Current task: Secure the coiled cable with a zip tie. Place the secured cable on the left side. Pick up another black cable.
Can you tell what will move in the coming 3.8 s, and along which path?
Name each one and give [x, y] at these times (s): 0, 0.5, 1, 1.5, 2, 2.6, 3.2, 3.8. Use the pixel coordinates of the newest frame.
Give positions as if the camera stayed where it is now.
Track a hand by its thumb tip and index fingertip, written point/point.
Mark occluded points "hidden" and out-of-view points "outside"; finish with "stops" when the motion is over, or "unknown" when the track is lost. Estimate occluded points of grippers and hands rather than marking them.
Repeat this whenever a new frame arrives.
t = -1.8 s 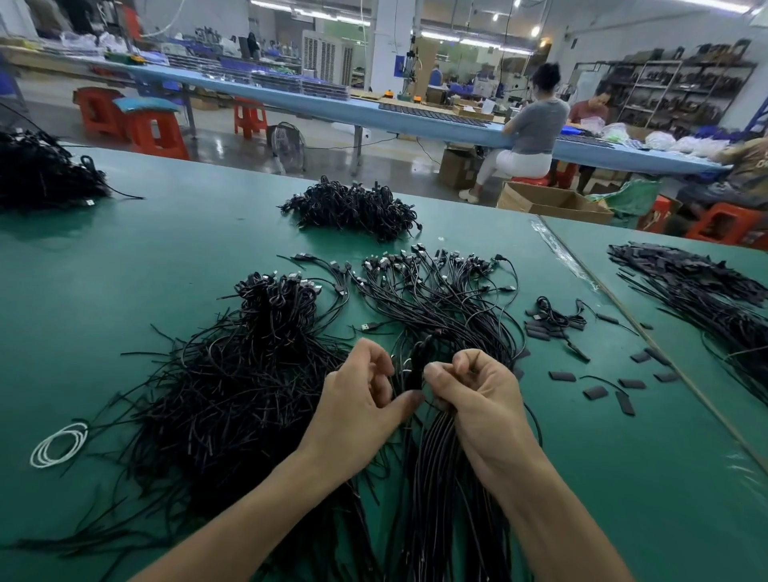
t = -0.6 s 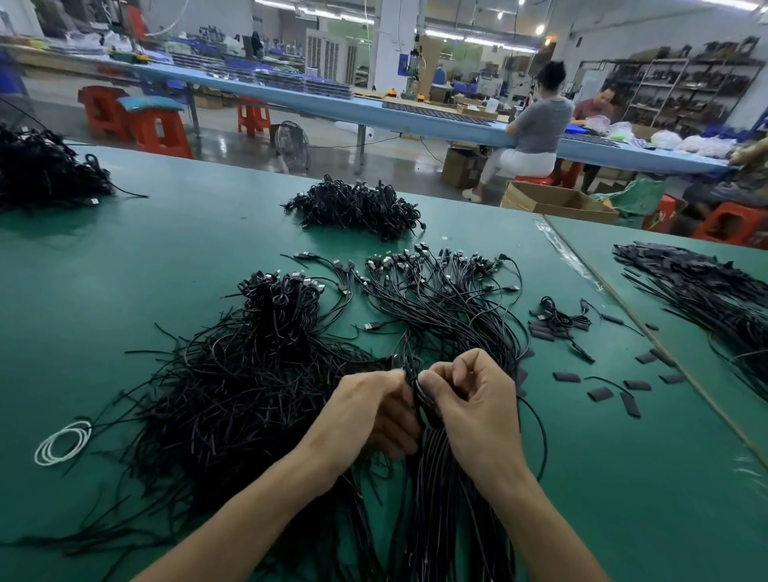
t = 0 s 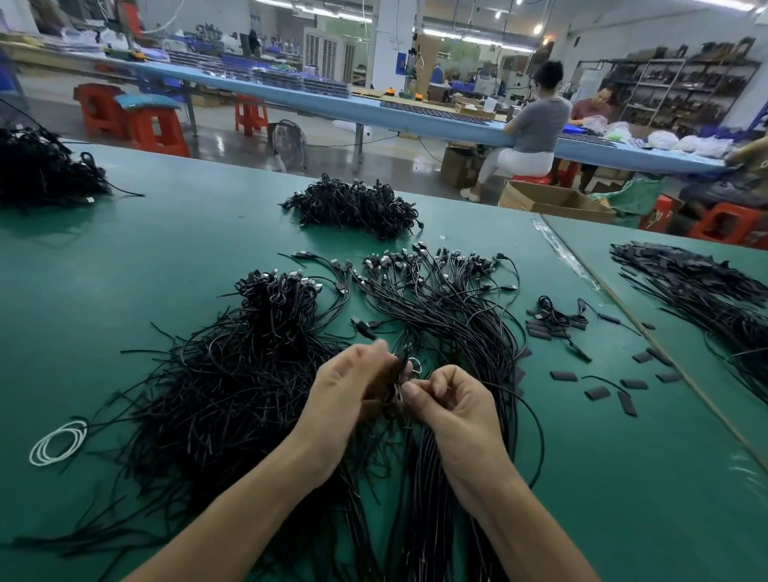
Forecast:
black USB cable: [394, 374] [340, 314] [297, 275] hidden hidden hidden hidden hidden
black USB cable: hidden hidden [438, 364] [404, 345] [436, 361] [431, 360] [406, 399] [376, 374]
left hand: [396, 350]/[405, 369] [354, 335]/[350, 314] [306, 293]/[300, 266] [408, 348]/[409, 355] [396, 336]/[366, 355] [440, 365]/[405, 415] [417, 362]/[426, 400] [379, 310]/[414, 310]
right hand: [402, 390]/[433, 396] [438, 392]/[441, 372] [445, 365]/[443, 390] [417, 346]/[406, 379] [491, 382]/[486, 378] [453, 344]/[440, 354] [402, 388]/[408, 408] [387, 399]/[384, 431]

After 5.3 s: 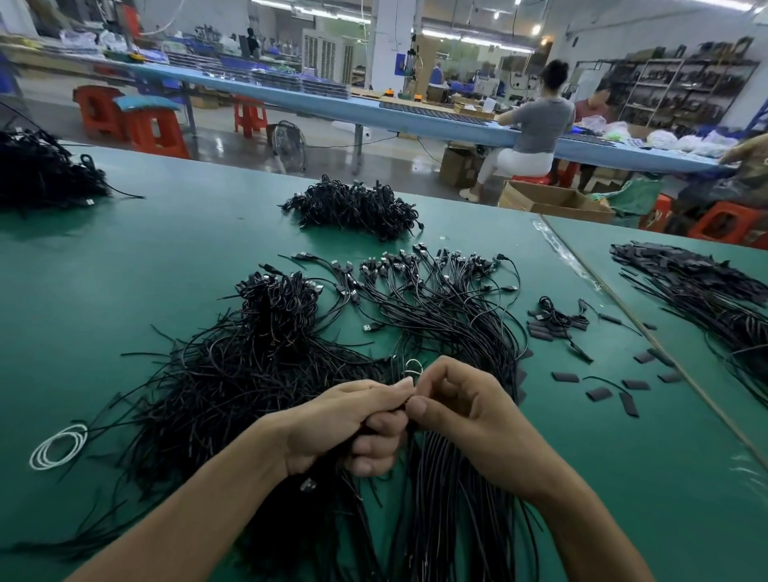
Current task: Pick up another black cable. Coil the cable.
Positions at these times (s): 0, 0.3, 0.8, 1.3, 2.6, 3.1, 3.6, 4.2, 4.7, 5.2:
black USB cable: [360, 434] [382, 467] [371, 426] [318, 381] [378, 380] [360, 469] [350, 483] [378, 445] [375, 462] [379, 459]
black zip tie: hidden hidden hidden [362, 389] [390, 385] hidden hidden [393, 429] [391, 437] [391, 459]
left hand: [418, 376]/[380, 424] [411, 392]/[384, 442] [386, 359]/[403, 427] [299, 321]/[323, 368] [376, 338]/[421, 359] [394, 412]/[394, 424] [400, 420]/[388, 429] [402, 420]/[394, 445] [394, 458]/[389, 465] [411, 451]/[409, 471]
right hand: [405, 404]/[416, 405] [400, 416]/[414, 419] [376, 389]/[382, 393] [364, 389]/[368, 402] [392, 386]/[379, 384] [390, 429]/[386, 431] [395, 443]/[392, 438] [394, 438]/[392, 435] [392, 459]/[390, 459] [395, 452]/[392, 458]

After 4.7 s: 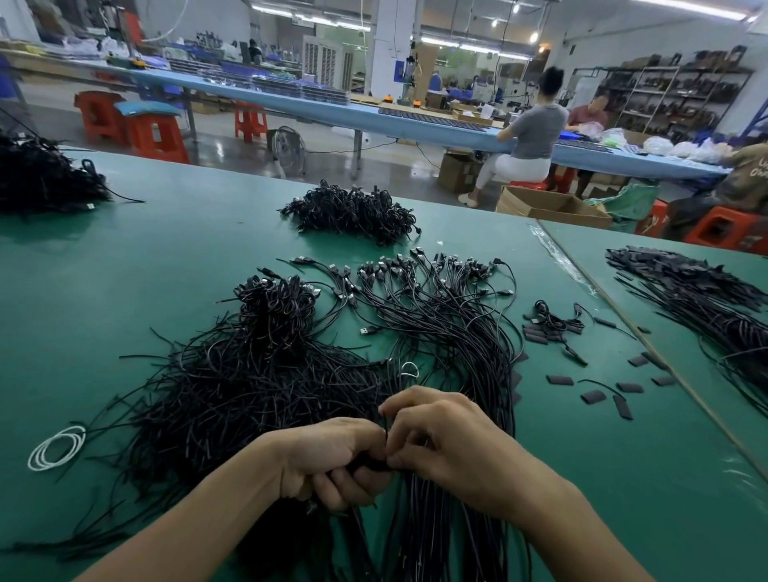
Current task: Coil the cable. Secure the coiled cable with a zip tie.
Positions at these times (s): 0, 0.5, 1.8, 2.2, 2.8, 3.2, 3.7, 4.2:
black USB cable: [370, 462] [373, 459] [385, 444] [388, 452] [393, 452] [388, 442] [397, 417] [398, 428]
black zip tie: [385, 438] [385, 459] [395, 433] [396, 434] [398, 434] [399, 435] hidden hidden
left hand: [388, 459]/[383, 465] [405, 451]/[402, 471] [403, 453]/[394, 448] [408, 453]/[410, 465] [412, 459]/[412, 471] [409, 446]/[416, 451] [409, 416]/[419, 433] [411, 431]/[418, 444]
right hand: [386, 459]/[384, 459] [389, 452]/[386, 458] [399, 422]/[402, 428] [399, 435]/[387, 435] [407, 443]/[390, 438] [407, 422]/[400, 427] [407, 404]/[406, 414] [406, 416]/[405, 419]

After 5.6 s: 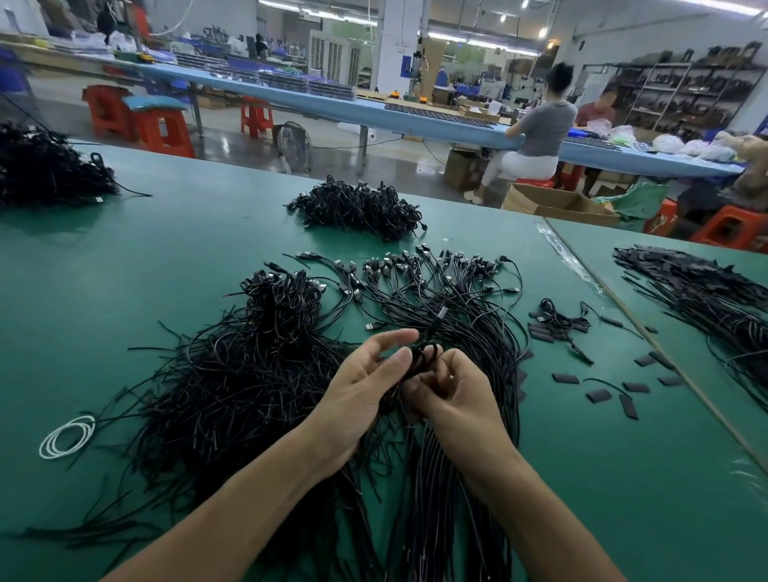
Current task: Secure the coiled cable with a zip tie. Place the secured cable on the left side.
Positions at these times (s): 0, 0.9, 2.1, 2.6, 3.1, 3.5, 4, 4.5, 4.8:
black USB cable: [420, 360] [396, 379] [399, 366] [337, 296] [307, 286] [305, 280] hidden hidden hidden
black USB cable: hidden hidden hidden hidden hidden [443, 351] [396, 347] [403, 361] [427, 349]
left hand: [407, 348]/[422, 332] [411, 385]/[405, 386] [417, 391]/[392, 366] [351, 322]/[343, 301] [316, 288]/[305, 271] [314, 280]/[309, 268] [371, 319]/[372, 342] [403, 347]/[378, 361] [418, 355]/[368, 381]
right hand: [403, 383]/[434, 384] [414, 381]/[443, 394] [403, 394]/[434, 400] [437, 396]/[443, 387] [441, 383]/[457, 387] [440, 360]/[434, 359] [425, 344]/[443, 376] [410, 365]/[405, 344] [454, 340]/[449, 353]

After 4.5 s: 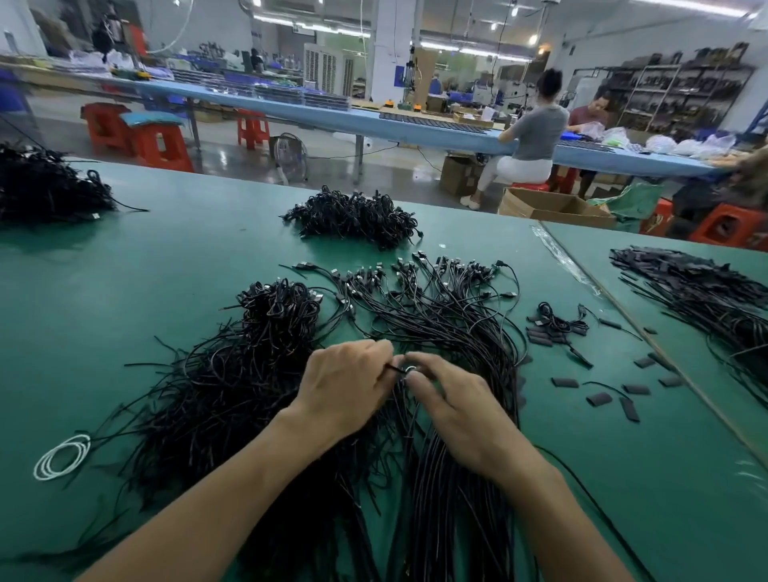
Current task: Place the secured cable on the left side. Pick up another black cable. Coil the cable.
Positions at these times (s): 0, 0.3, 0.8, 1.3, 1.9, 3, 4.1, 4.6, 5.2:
black USB cable: [400, 370] [424, 358] [393, 393] [400, 403] [386, 377] [387, 411] [380, 399] [329, 368] [337, 368]
left hand: [399, 356]/[375, 371] [414, 364]/[365, 391] [391, 331]/[431, 356] [418, 363]/[421, 428] [400, 347]/[421, 361] [412, 365]/[407, 434] [381, 354]/[393, 413] [326, 332]/[340, 383] [337, 336]/[333, 371]
right hand: [406, 374]/[401, 353] [450, 347]/[445, 361] [406, 405]/[417, 433] [416, 368]/[424, 385] [400, 393]/[410, 420] [398, 396]/[410, 399] [394, 369]/[397, 382] [404, 447]/[409, 453] [408, 416]/[406, 417]

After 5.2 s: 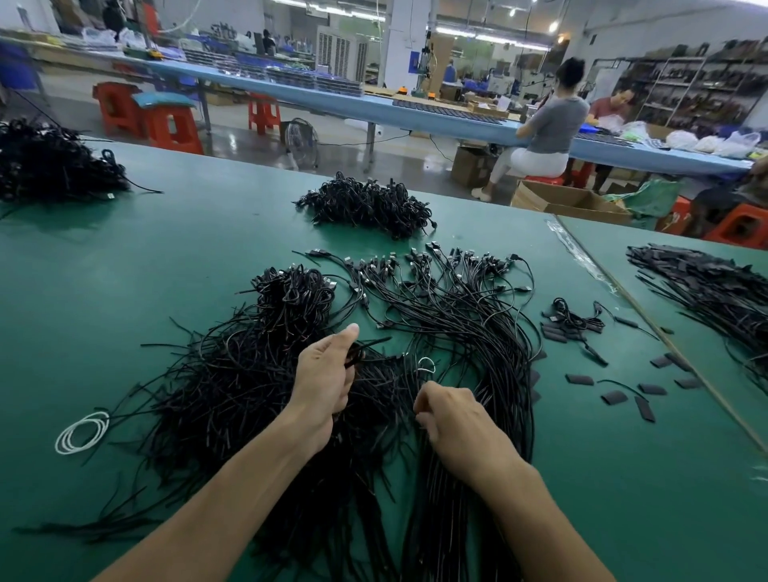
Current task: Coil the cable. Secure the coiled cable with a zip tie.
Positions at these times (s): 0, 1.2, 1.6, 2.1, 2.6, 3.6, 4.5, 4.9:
black USB cable: [354, 356] [399, 376] [393, 372] [399, 376] [390, 417] [372, 480] [377, 482] [438, 371]
black zip tie: [416, 414] [408, 379] [404, 378] [413, 371] hidden hidden hidden [438, 382]
left hand: [354, 324]/[351, 359] [402, 336]/[440, 353] [375, 324]/[429, 334] [394, 332]/[434, 353] [410, 346]/[403, 397] [416, 463]/[412, 452] [435, 443]/[433, 441] [440, 387]/[446, 369]
right hand: [423, 407]/[420, 408] [411, 384]/[419, 362] [409, 384]/[406, 380] [413, 370]/[401, 374] [407, 410]/[401, 410] [401, 422]/[396, 418] [416, 412]/[426, 413] [443, 370]/[461, 375]

